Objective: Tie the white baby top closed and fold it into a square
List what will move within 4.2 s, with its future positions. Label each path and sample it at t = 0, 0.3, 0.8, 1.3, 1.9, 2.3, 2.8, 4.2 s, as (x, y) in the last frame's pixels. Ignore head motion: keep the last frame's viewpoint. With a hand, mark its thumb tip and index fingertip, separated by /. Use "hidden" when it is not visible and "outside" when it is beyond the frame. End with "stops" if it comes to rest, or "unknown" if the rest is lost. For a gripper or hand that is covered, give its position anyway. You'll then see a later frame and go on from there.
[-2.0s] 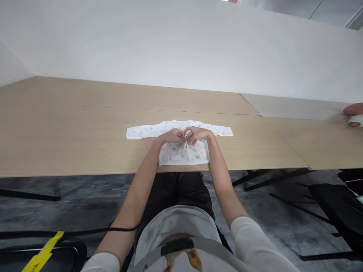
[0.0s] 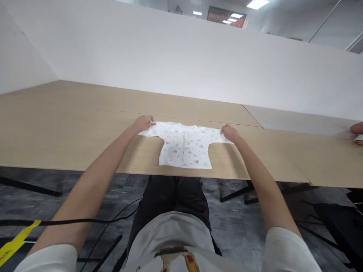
white patterned baby top: (185, 144) (190, 110) (181, 148) (181, 148) (181, 148) (181, 147) (179, 147) (183, 151)
right hand: (224, 130)/(223, 131) (242, 112)/(244, 112) (235, 158)/(231, 159) (236, 155)/(236, 153) (188, 139)/(185, 131) (175, 150)/(171, 141) (173, 192)/(170, 187) (216, 153)/(213, 149)

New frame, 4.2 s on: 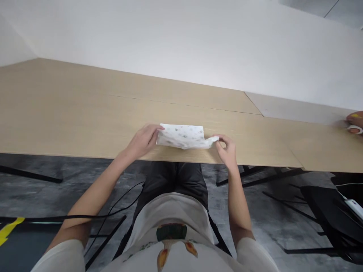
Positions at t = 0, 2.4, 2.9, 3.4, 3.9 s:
white patterned baby top: (182, 137) (182, 133) (182, 133) (182, 133) (180, 126)
left hand: (158, 131)/(163, 129) (161, 119)/(163, 122) (160, 120)/(162, 123) (164, 121)/(165, 122) (171, 109)/(171, 109)

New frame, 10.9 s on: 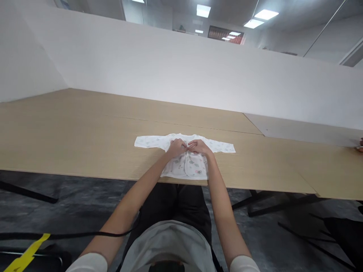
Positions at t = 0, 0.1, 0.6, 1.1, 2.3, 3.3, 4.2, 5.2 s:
left hand: (188, 148)/(186, 149) (187, 148)/(186, 149) (188, 146)/(187, 147) (189, 146)/(188, 149) (186, 158)/(185, 159) (187, 158)/(188, 158) (167, 136)/(163, 131) (184, 141)/(187, 140)
right hand: (191, 151)/(188, 146) (191, 150)/(188, 146) (190, 148)/(189, 144) (191, 146)/(190, 140) (189, 160)/(191, 161) (188, 159)/(191, 159) (208, 138)/(208, 135) (186, 140)/(188, 142)

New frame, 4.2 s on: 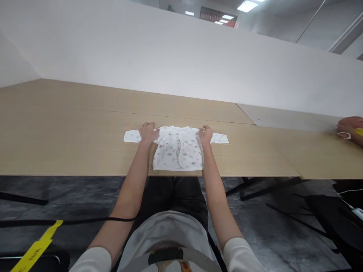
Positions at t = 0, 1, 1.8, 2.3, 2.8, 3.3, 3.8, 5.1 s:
left hand: (159, 130)/(156, 125) (177, 134)/(181, 133) (179, 134)/(182, 132) (182, 132)/(182, 132) (179, 131)/(180, 132) (177, 136)/(179, 139) (182, 141)/(184, 142) (182, 139)/(183, 136)
right hand: (202, 130)/(202, 127) (180, 133)/(182, 135) (185, 134)/(184, 135) (183, 134)/(183, 135) (183, 134)/(185, 135) (184, 134)/(183, 137) (187, 142)/(188, 143) (183, 143)/(185, 143)

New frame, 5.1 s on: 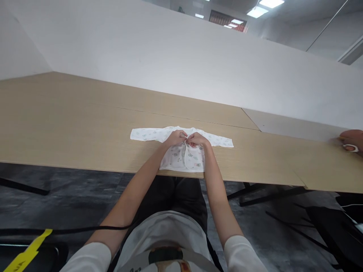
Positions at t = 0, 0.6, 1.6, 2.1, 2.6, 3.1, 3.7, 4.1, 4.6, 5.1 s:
left hand: (186, 139)/(187, 137) (185, 141)/(187, 139) (185, 143)/(187, 139) (184, 144)/(187, 140) (186, 149)/(185, 151) (186, 151)/(186, 151) (186, 151)/(187, 148) (187, 151)/(188, 146) (184, 152)/(188, 146) (185, 148)/(187, 148)
right hand: (187, 144)/(188, 144) (187, 144)/(188, 144) (189, 143)/(192, 144) (185, 142)/(191, 144) (189, 151)/(193, 153) (190, 151)/(192, 152) (187, 153)/(188, 153) (187, 153)/(189, 154) (187, 152)/(190, 153) (197, 135)/(198, 138)

